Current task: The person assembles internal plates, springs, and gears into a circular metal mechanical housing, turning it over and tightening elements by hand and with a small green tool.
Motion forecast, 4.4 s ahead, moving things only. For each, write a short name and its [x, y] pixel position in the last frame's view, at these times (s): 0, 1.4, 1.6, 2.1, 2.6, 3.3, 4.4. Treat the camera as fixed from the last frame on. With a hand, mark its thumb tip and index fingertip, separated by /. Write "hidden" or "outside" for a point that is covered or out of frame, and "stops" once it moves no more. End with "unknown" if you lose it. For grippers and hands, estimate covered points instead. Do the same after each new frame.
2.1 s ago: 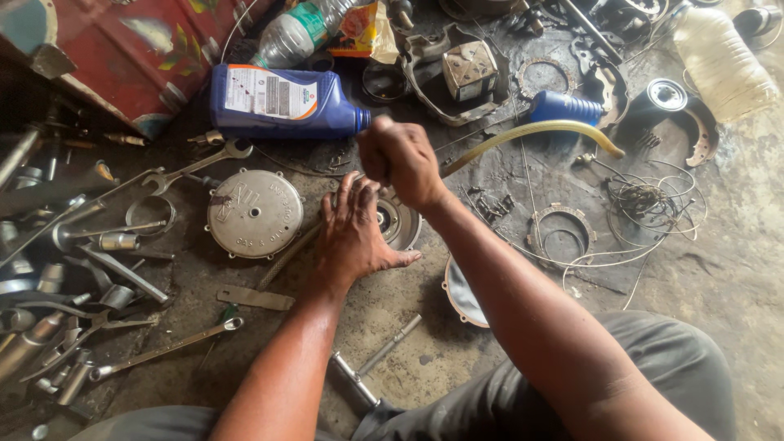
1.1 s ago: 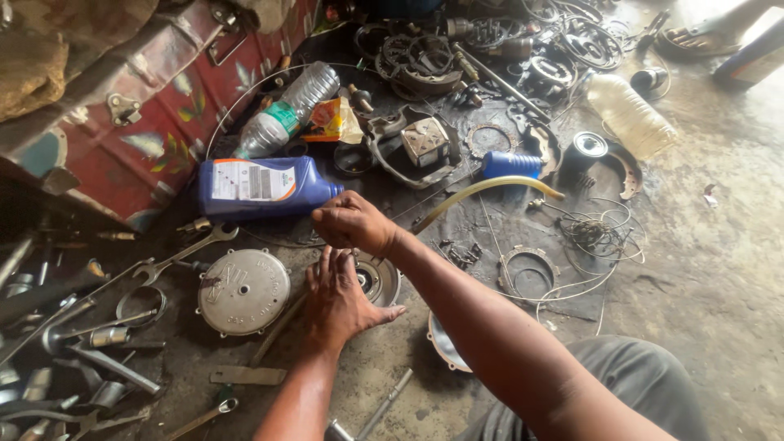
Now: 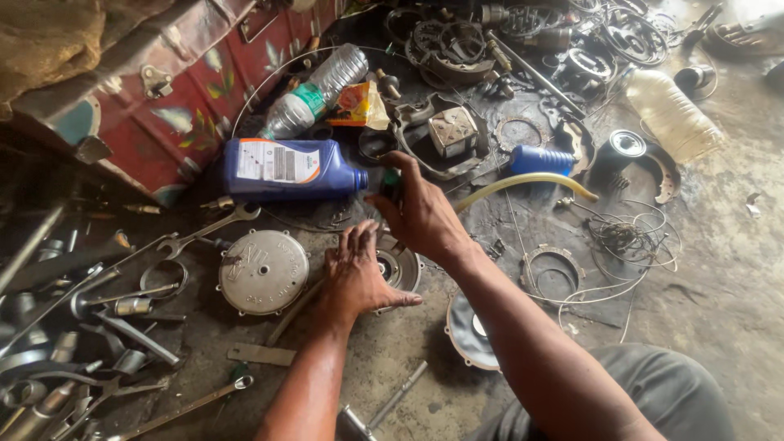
green-handled screwdriver: [388, 186] hidden hidden [370, 194] [408, 224] [362, 235] [488, 361]
left hand: [418, 303]/[372, 220] [418, 310]/[365, 222] [420, 303]/[365, 218] [415, 308]/[362, 220] [344, 274]/[342, 254] [334, 283]/[356, 261] [397, 316]/[374, 225]
right hand: [373, 200]/[390, 158] [354, 189]/[362, 210] [346, 177]/[368, 205] [352, 197]/[358, 191] [390, 229]/[404, 188] [356, 239]/[361, 196] [405, 376]/[383, 337]

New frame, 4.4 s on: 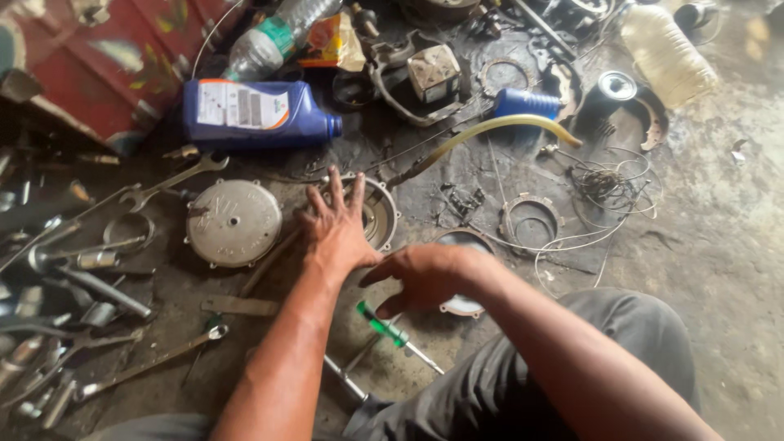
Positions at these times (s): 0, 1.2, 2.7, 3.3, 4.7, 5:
circular metal housing with hoses: [358, 216] [292, 158] [302, 174] [310, 175] [362, 164] [371, 207]
left hand: [381, 264]/[357, 171] [189, 147]/[279, 107] [208, 209]/[258, 142] [211, 173]/[286, 131] [406, 198]/[344, 109] [411, 236]/[372, 154]
right hand: [385, 319]/[365, 283] [390, 228]/[380, 126] [396, 200]/[359, 157] [426, 183]/[362, 186] [440, 148]/[454, 131] [517, 95]/[604, 57]

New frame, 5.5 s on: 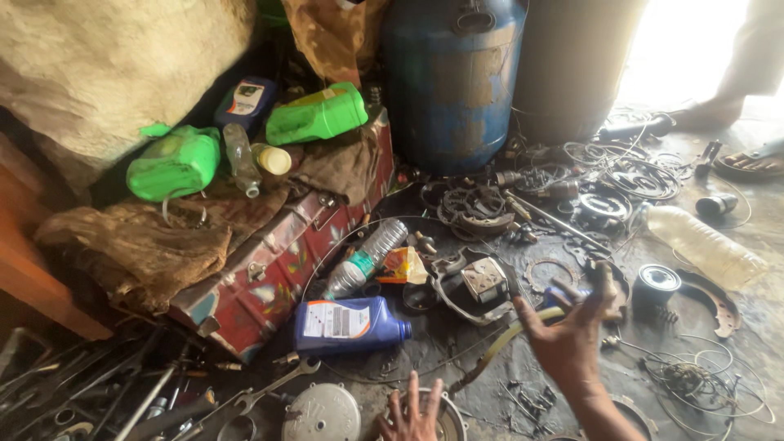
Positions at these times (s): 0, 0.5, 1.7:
round rubber diaphragm with metal center: [622, 423] [622, 423] outside
left hand: [452, 437]/[420, 381] [358, 414]/[287, 375] [355, 435]/[307, 368]
right hand: [516, 306]/[608, 263] [536, 295]/[631, 260] outside/[535, 434]

